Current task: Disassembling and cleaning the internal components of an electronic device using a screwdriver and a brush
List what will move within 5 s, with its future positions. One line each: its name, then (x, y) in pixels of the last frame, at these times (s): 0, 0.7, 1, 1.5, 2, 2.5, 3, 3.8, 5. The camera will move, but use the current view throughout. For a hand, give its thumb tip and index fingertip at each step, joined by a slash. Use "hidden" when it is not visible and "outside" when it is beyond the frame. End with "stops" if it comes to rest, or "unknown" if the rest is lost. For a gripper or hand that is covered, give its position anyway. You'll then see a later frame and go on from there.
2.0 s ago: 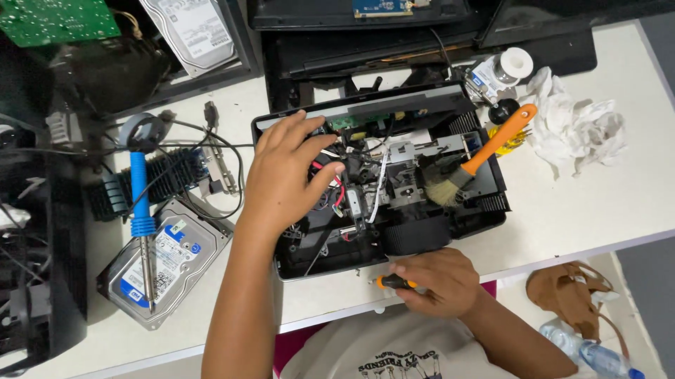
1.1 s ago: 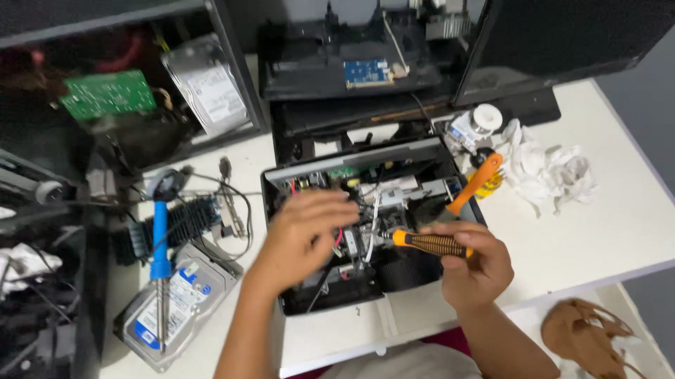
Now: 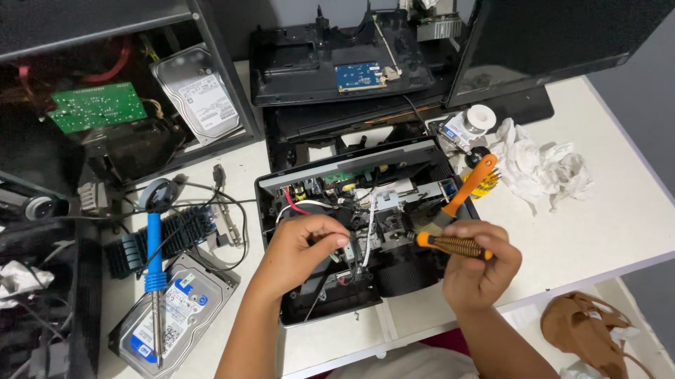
orange and black screwdriver: (447, 244) (419, 258) (408, 261) (408, 258) (406, 258) (403, 258) (403, 257) (403, 257) (375, 242)
left hand: (346, 240)/(347, 237) (346, 250)/(343, 253) (340, 247)/(348, 250) (342, 246)/(343, 253) (344, 250)/(347, 258) (342, 247)/(341, 255) (346, 246)/(343, 251) stops
right hand: (479, 261)/(479, 241) (444, 270)/(442, 252) (428, 269)/(422, 250) (423, 265)/(419, 246) (420, 264)/(417, 247) (415, 264)/(414, 246) (414, 264)/(414, 247) (411, 264)/(411, 247) (376, 246)/(380, 225)

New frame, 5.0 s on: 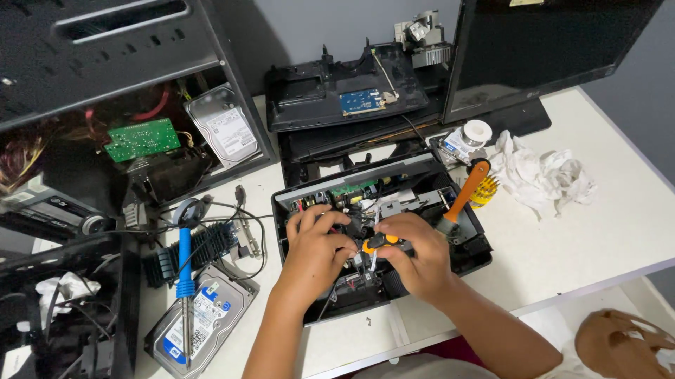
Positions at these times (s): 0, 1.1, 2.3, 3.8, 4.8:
right hand: (377, 246)/(381, 227) (377, 243)/(381, 224) (373, 253)/(377, 232) (359, 249)/(365, 222) (374, 238)/(355, 220)

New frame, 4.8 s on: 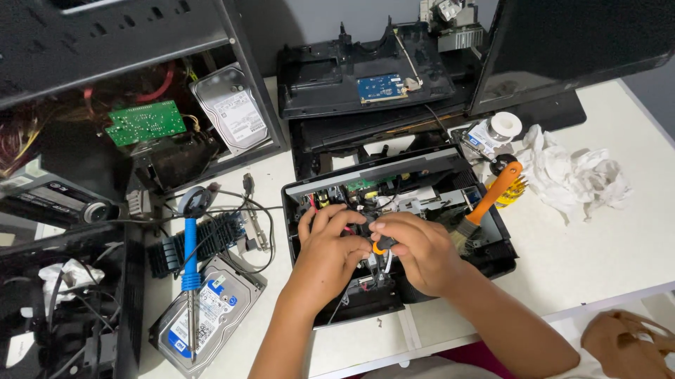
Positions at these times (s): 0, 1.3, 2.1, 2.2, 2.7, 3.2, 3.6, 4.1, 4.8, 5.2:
orange and black screwdriver: (383, 244) (384, 247) (381, 249) (380, 249) (377, 248) (378, 253) (379, 258) (385, 251) (378, 252) (389, 248)
right hand: (394, 245)/(373, 223) (392, 252)/(379, 232) (386, 254)/(373, 236) (385, 255)/(373, 237) (376, 250)/(371, 238) (382, 256)/(379, 240) (383, 261)/(373, 247) (388, 251)/(379, 238) (384, 259)/(378, 243) (378, 254)/(378, 235)

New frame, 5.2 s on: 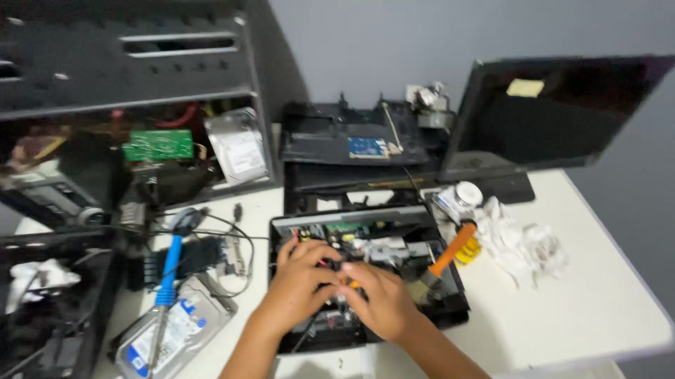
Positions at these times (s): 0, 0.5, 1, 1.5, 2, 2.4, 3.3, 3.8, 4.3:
orange and black screwdriver: (353, 284) (345, 271) (348, 279) (338, 289) (337, 288) (335, 284) (342, 288) stops
right hand: (344, 289)/(345, 271) (331, 291)/(329, 279) (338, 287)/(329, 279) (333, 295)/(333, 274) (340, 291)/(333, 273) (333, 287)/(324, 267) (344, 295)/(340, 282) (347, 292)/(348, 275) (355, 289)/(348, 272)

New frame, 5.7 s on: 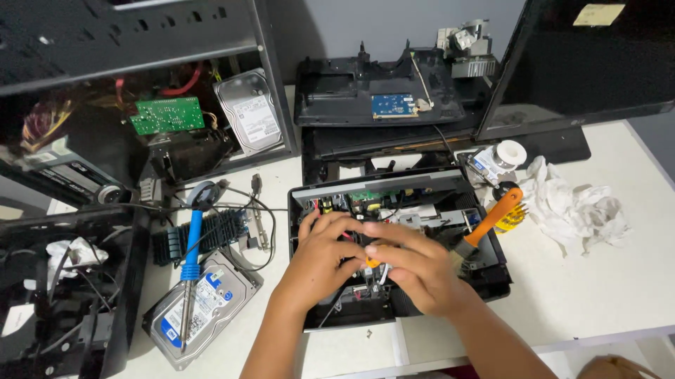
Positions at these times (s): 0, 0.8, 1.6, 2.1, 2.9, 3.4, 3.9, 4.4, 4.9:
orange and black screwdriver: (372, 260) (367, 260) (367, 263) (360, 242) (388, 248) (373, 261) stops
left hand: (363, 260)/(363, 266) (360, 247)/(377, 231) (395, 260)/(413, 250) (377, 241)/(381, 248) (396, 259)/(405, 261) (384, 253)/(394, 261) (393, 263)/(397, 255) (392, 263)/(393, 252) (395, 274)/(391, 261)
right hand: (383, 263)/(368, 250) (371, 265)/(362, 253) (372, 269)/(370, 261) (368, 264)/(369, 243) (375, 264)/(368, 240) (377, 263)/(367, 240) (378, 261)/(380, 260) (376, 262)/(370, 250) (376, 265)/(374, 259)

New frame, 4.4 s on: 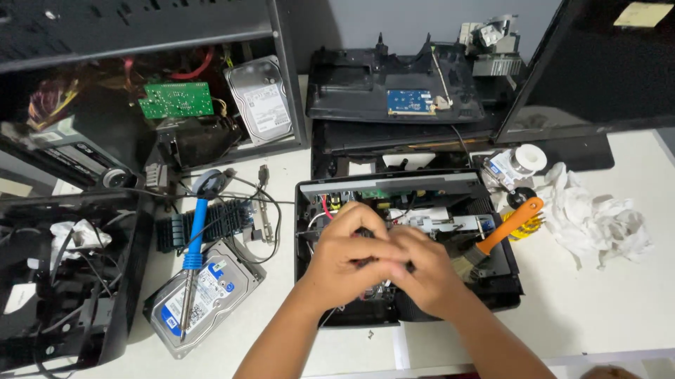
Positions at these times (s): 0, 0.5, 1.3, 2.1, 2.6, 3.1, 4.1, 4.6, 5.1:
orange and black screwdriver: (380, 263) (383, 267) (394, 264) (380, 246) (386, 260) (385, 247) (380, 249) (376, 252) (380, 259)
left hand: (404, 270)/(406, 258) (407, 282)/(403, 267) (403, 264)/(419, 258) (391, 247)/(401, 230) (408, 275)/(406, 256) (398, 256)/(402, 234) (399, 259)/(398, 246) (387, 256)/(394, 260) (394, 253)/(410, 255)

